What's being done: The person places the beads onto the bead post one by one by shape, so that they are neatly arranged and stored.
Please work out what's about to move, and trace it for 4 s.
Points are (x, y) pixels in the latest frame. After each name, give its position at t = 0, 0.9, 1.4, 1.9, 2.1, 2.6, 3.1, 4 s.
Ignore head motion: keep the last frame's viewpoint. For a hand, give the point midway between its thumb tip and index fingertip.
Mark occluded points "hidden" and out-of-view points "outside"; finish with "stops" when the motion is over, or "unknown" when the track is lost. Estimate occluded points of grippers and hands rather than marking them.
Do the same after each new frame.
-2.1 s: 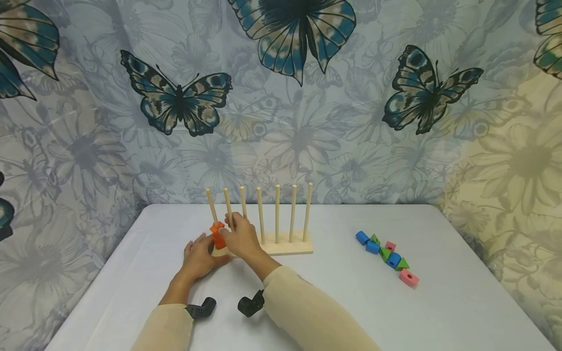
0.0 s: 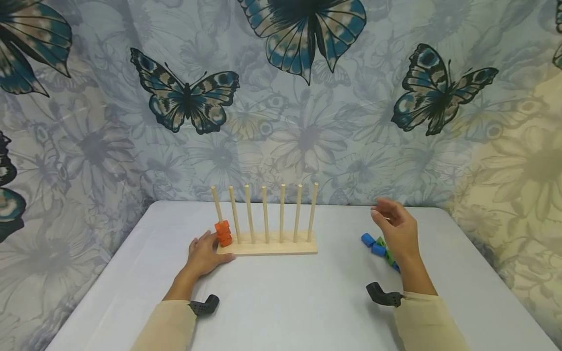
blue cylindrical bead: (367, 239) (367, 239) (368, 237) (364, 232) (363, 228) (367, 213) (357, 195) (287, 174)
right hand: (383, 207) (378, 223) (371, 235) (367, 231) (366, 226) (370, 213) (359, 198) (290, 176)

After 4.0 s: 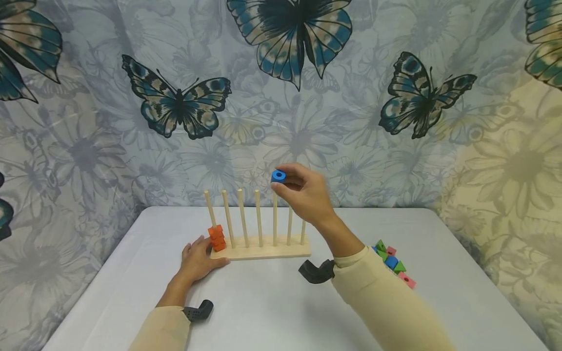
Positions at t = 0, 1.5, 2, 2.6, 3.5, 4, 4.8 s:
blue cylindrical bead: (278, 176) (240, 189) (241, 199) (243, 215) (245, 232) (246, 243) (246, 243)
right hand: (282, 179) (243, 190) (246, 197) (248, 215) (252, 233) (257, 232) (296, 232)

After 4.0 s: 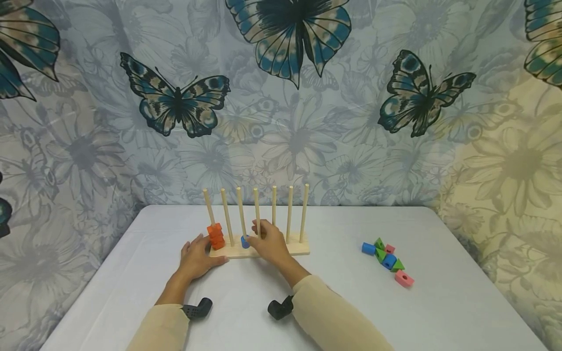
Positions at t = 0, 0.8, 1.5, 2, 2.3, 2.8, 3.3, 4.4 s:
blue cylindrical bead: (368, 249) (368, 249) (368, 249) (368, 249) (368, 249) (368, 249) (370, 248) (361, 213)
right hand: (256, 230) (295, 230) (350, 223) (365, 224) (370, 230) (372, 236) (373, 246) (366, 214)

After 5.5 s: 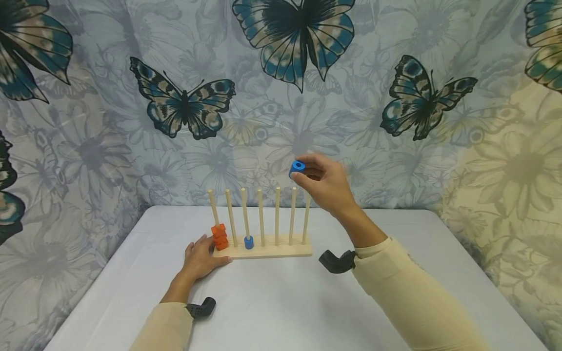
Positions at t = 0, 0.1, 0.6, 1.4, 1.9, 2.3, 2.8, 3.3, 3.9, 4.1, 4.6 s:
blue cylindrical bead: (298, 168) (289, 168) (259, 172) (243, 182) (243, 191) (243, 198) (245, 209) (246, 221) (248, 230) stops
right hand: (302, 169) (293, 168) (263, 172) (246, 183) (246, 192) (249, 193) (250, 210) (251, 222) (255, 228) (257, 228) (270, 218)

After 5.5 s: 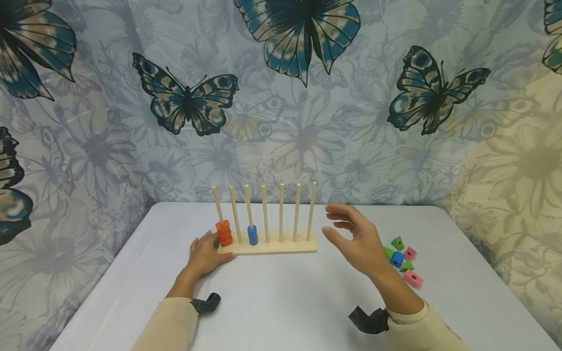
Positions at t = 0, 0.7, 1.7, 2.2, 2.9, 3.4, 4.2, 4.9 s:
blue cylindrical bead: (397, 259) (397, 259) (397, 259) (396, 262) (402, 257) (410, 239) (360, 195) (288, 170)
right hand: (334, 220) (396, 230) (402, 254) (406, 255) (407, 258) (414, 239) (367, 196) (294, 172)

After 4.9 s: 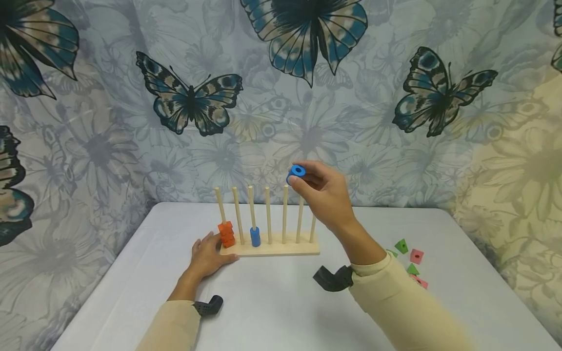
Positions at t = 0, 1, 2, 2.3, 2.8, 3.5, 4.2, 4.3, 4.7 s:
blue cylindrical bead: (296, 173) (252, 177) (251, 185) (251, 191) (251, 199) (253, 215) (253, 224) stops
right hand: (299, 174) (255, 177) (253, 187) (255, 188) (256, 200) (259, 216) (267, 218) (270, 217) (285, 218)

